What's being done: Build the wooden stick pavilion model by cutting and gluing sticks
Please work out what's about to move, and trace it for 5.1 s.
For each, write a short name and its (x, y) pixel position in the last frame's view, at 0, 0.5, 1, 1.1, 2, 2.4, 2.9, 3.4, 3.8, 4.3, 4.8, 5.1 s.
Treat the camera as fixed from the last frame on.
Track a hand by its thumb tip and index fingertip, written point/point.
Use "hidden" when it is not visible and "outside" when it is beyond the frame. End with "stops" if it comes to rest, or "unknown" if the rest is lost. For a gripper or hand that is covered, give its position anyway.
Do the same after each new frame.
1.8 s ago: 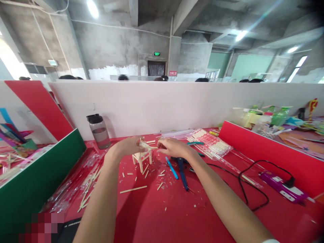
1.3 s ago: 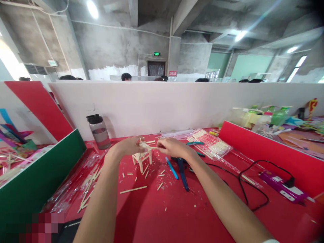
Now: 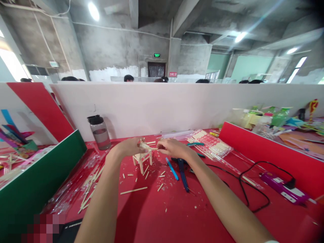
wooden stick pavilion model: (143, 155) (143, 155) (143, 154) (143, 153) (147, 134) (146, 145) (145, 151) (145, 150) (144, 148) (142, 148) stops
short wooden stick: (154, 149) (154, 149) (154, 149) (154, 149) (159, 134) (156, 142) (154, 147) (155, 147) hidden hidden hidden hidden
left hand: (148, 151)/(145, 142) (147, 151)/(145, 142) (148, 151)/(145, 142) (147, 150)/(144, 139) (151, 139)/(147, 121) (149, 142)/(148, 135) (149, 145)/(146, 141) (147, 148)/(147, 142) (149, 143)/(145, 141) (144, 142)/(139, 138) (131, 144)/(128, 145) (136, 143)/(127, 149)
right hand: (160, 151)/(159, 151) (159, 151)/(158, 150) (159, 150)/(159, 150) (159, 149)/(159, 150) (163, 137)/(161, 136) (161, 144)/(156, 139) (160, 149)/(155, 147) (160, 149)/(155, 146) (161, 148)/(157, 139) (160, 152)/(158, 151) (148, 155)/(151, 152) (146, 155)/(149, 152)

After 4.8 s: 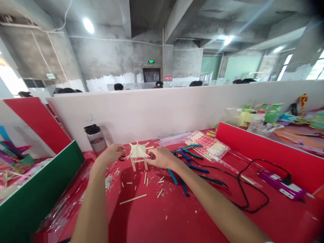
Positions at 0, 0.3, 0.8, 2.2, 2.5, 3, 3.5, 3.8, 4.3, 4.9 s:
wooden stick pavilion model: (138, 155) (138, 154) (144, 154) stops
left hand: (128, 152)/(126, 153) (133, 151)/(124, 157) (139, 153)/(131, 158) (134, 160)/(135, 159) (133, 160)/(133, 160) (137, 159)/(133, 163) (130, 162)/(135, 162) (135, 160)/(132, 163) (133, 161)/(134, 162) (122, 156)/(123, 154)
right hand: (146, 161)/(149, 158) (144, 162)/(147, 158) (153, 157)/(151, 154) (150, 159)/(148, 148) (150, 159)/(148, 148) (150, 159)/(150, 149) (151, 159)/(150, 149) (151, 159)/(150, 149) (151, 159)/(149, 149) (155, 155)/(153, 149)

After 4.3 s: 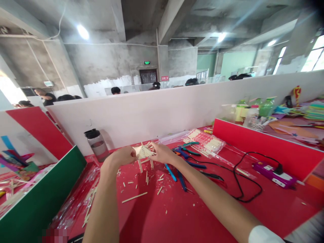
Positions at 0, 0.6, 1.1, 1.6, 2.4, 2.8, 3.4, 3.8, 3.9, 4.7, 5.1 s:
left hand: (133, 161)/(133, 163) (122, 157)/(123, 156) (133, 151)/(140, 148) (133, 153)/(141, 148) (136, 153)/(139, 145) (134, 148)/(139, 148) (137, 148)/(140, 151) (138, 148)/(142, 147) stops
right hand: (150, 159)/(147, 149) (153, 155)/(151, 149) (152, 155)/(151, 149) (148, 157)/(149, 149) (149, 155)/(147, 143) (151, 157)/(146, 145) (148, 158)/(146, 148) (149, 155)/(149, 148) (148, 155)/(149, 148) (146, 156)/(145, 149) (151, 152)/(152, 152)

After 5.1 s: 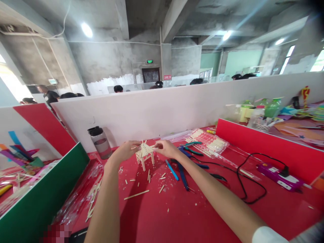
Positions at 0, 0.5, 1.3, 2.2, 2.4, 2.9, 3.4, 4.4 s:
short wooden stick: hidden hidden hidden (164, 172) (163, 170) (162, 157) (162, 152) (157, 145)
left hand: (141, 147)/(143, 145) (142, 146)/(143, 145) (145, 147)/(143, 146) (145, 147)/(143, 147) (144, 147)/(143, 147) (143, 142)/(143, 138) (159, 153)/(162, 153) (153, 147)/(156, 149)
right hand: (153, 150)/(154, 150) (154, 151)/(155, 151) (161, 160)/(160, 160) (166, 174)/(164, 173) (166, 172)/(164, 173) (163, 157)/(161, 154) (163, 153)/(163, 148) (161, 147)/(159, 146)

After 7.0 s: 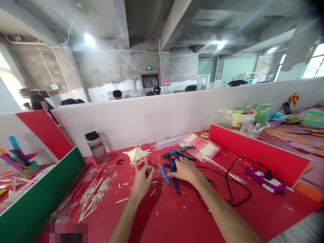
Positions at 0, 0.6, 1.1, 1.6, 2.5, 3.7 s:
short wooden stick: (153, 169) (151, 166) (146, 164) (145, 165) (144, 167) (142, 166)
dark blue cutting pliers: (174, 173) (173, 162) (163, 167) (166, 169) (160, 176) (157, 175)
left hand: (154, 170)/(153, 172) (153, 167)/(151, 171) (149, 165)/(147, 166) (149, 166)/(147, 168) (145, 170)/(142, 172) (146, 166)/(143, 168)
right hand: (168, 175)/(176, 164) (175, 167)/(177, 161) (161, 164)/(156, 163) (165, 165)/(161, 168) (155, 169)/(161, 178) (154, 173)/(154, 179)

